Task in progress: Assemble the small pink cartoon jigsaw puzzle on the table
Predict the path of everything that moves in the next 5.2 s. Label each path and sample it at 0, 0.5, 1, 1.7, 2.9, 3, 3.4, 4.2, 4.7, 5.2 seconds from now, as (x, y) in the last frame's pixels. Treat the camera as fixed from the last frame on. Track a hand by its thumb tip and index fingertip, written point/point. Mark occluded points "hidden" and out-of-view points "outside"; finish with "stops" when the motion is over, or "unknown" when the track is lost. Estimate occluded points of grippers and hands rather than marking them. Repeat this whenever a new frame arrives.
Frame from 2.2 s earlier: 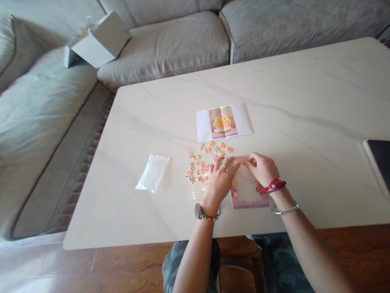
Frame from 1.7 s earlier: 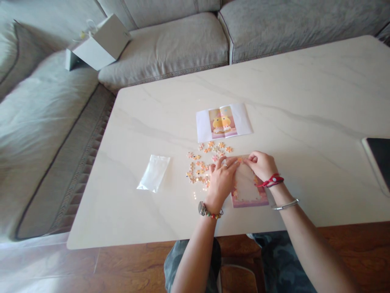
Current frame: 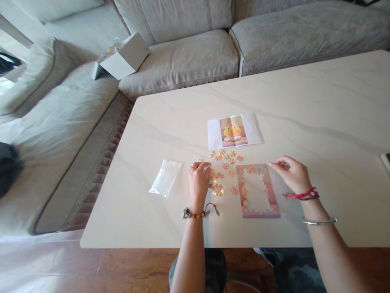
small pink jigsaw piece: (207, 168) (224, 167) (249, 172) (252, 175) stops
small pale jigsaw piece: hidden hidden hidden hidden hidden hidden hidden (219, 176) (244, 175) (244, 175)
left hand: (208, 169)/(210, 165) (226, 168)/(225, 165) (247, 175)/(246, 175) (237, 176)/(240, 171) (241, 178)/(245, 173) (241, 177)/(245, 172) (208, 169)/(210, 164) (218, 177)/(220, 175) (245, 178)/(245, 175) (244, 179)/(245, 175)
right hand: (271, 165)/(275, 168) (269, 166)/(272, 169) (260, 177)/(256, 174) (253, 178)/(254, 178) (260, 181)/(250, 176) (260, 180)/(249, 175) (266, 172)/(260, 165) (266, 170)/(262, 163) (272, 169)/(266, 164) (272, 170)/(266, 165)

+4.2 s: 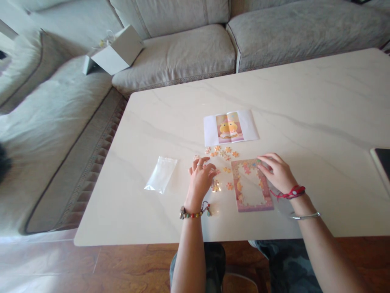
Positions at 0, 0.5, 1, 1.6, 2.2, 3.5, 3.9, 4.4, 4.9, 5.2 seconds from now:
small pale jigsaw piece: (214, 172) (239, 171) (239, 170) (232, 168) (234, 169) hidden hidden hidden hidden hidden
left hand: (214, 173)/(215, 171) (240, 174)/(241, 171) (239, 174)/(240, 171) (231, 169)/(234, 168) (232, 170)/(235, 168) stops
right hand: (261, 166)/(256, 159) (266, 165)/(260, 159) (266, 165)/(261, 160) (254, 176)/(243, 174) (247, 173)/(242, 168) (256, 168)/(251, 161) (257, 167)/(257, 168) stops

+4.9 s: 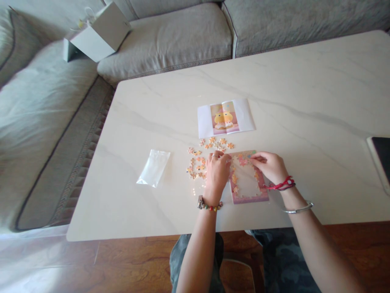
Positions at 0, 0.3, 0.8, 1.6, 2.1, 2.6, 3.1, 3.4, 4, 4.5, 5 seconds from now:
small cream patterned jigsaw piece: (249, 158) (248, 158) hidden hidden (246, 159) (236, 160) (235, 160) (234, 160) (235, 161) hidden hidden
left hand: (227, 163)/(231, 161) (227, 163)/(232, 160) (239, 165)/(243, 163) (240, 166)/(243, 161) (234, 165)/(236, 155) (221, 166)/(225, 162) (224, 167)/(228, 163) (226, 168)/(231, 165) (230, 170)/(236, 164) (231, 170)/(235, 166) (229, 174)/(234, 165)
right hand: (251, 161)/(251, 161) (252, 160)/(251, 162) (252, 160)/(249, 163) (250, 163)/(245, 161) (250, 161)/(247, 159) (242, 162)/(240, 161) (241, 162)/(239, 163) (240, 162)/(237, 162) (246, 165)/(238, 162) (246, 168)/(237, 165) (247, 169)/(235, 164)

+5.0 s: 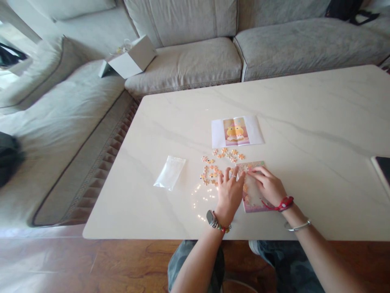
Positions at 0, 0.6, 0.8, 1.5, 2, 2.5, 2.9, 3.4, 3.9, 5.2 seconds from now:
small pink-orange jigsaw piece: hidden hidden hidden hidden (219, 182) (257, 169) (254, 170) (254, 172) (254, 173) hidden
left hand: (240, 182)/(245, 173) (235, 173)/(238, 165) (204, 168)/(207, 163) (199, 177)/(200, 173) (204, 173)/(205, 170) (224, 173)/(226, 171) (248, 184)/(252, 176) (248, 186)/(251, 175) (249, 186)/(252, 175) (194, 177)/(197, 173)
right hand: (257, 178)/(246, 173) (258, 162)/(249, 160) (246, 168)/(238, 168) (221, 183)/(220, 186) (221, 182)/(218, 185) (260, 168)/(258, 166) (259, 168)/(256, 166) (260, 171)/(256, 173) (264, 178)/(254, 174) (225, 185)/(221, 187)

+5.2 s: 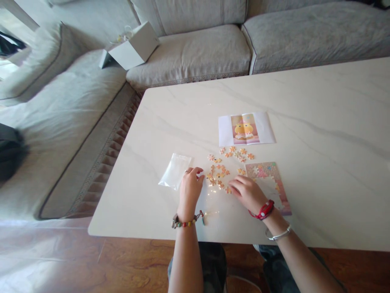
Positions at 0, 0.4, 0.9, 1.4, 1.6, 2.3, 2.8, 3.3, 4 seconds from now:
small pastel jigsaw piece: hidden hidden hidden hidden hidden (242, 151) (240, 148) (258, 168) (256, 168)
left hand: (201, 177)/(203, 172) (209, 173)/(211, 170) (212, 171)/(210, 171) (208, 171)/(209, 171) (204, 171)/(205, 170) (202, 169)/(204, 169) (202, 168)/(205, 168) (207, 166)/(209, 166) (207, 168)/(209, 168)
right hand: (233, 187)/(229, 189) (239, 184)/(234, 188) (229, 194)/(227, 189) (234, 188)/(232, 188) (246, 179)/(242, 176) (252, 161)/(249, 158) (238, 149)/(238, 145) (261, 167)/(259, 169) (260, 168)/(256, 171)

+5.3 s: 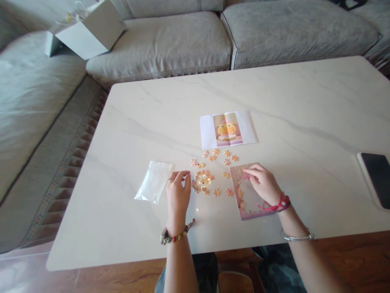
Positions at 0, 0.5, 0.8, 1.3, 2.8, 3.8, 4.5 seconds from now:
small peach jigsaw piece: hidden hidden hidden hidden (200, 190) (258, 208) (256, 208)
left hand: (188, 176)/(190, 175) (190, 175)/(193, 174) (192, 177)/(194, 174) (185, 188)/(187, 182) (197, 188)/(203, 190) (243, 214)/(243, 198) (251, 221)/(243, 200)
right hand: (253, 175)/(243, 174) (289, 161)/(288, 157) (288, 163)/(286, 160) (222, 195)/(218, 191) (206, 193)/(199, 194) (260, 207)/(258, 208) (261, 212)/(257, 211)

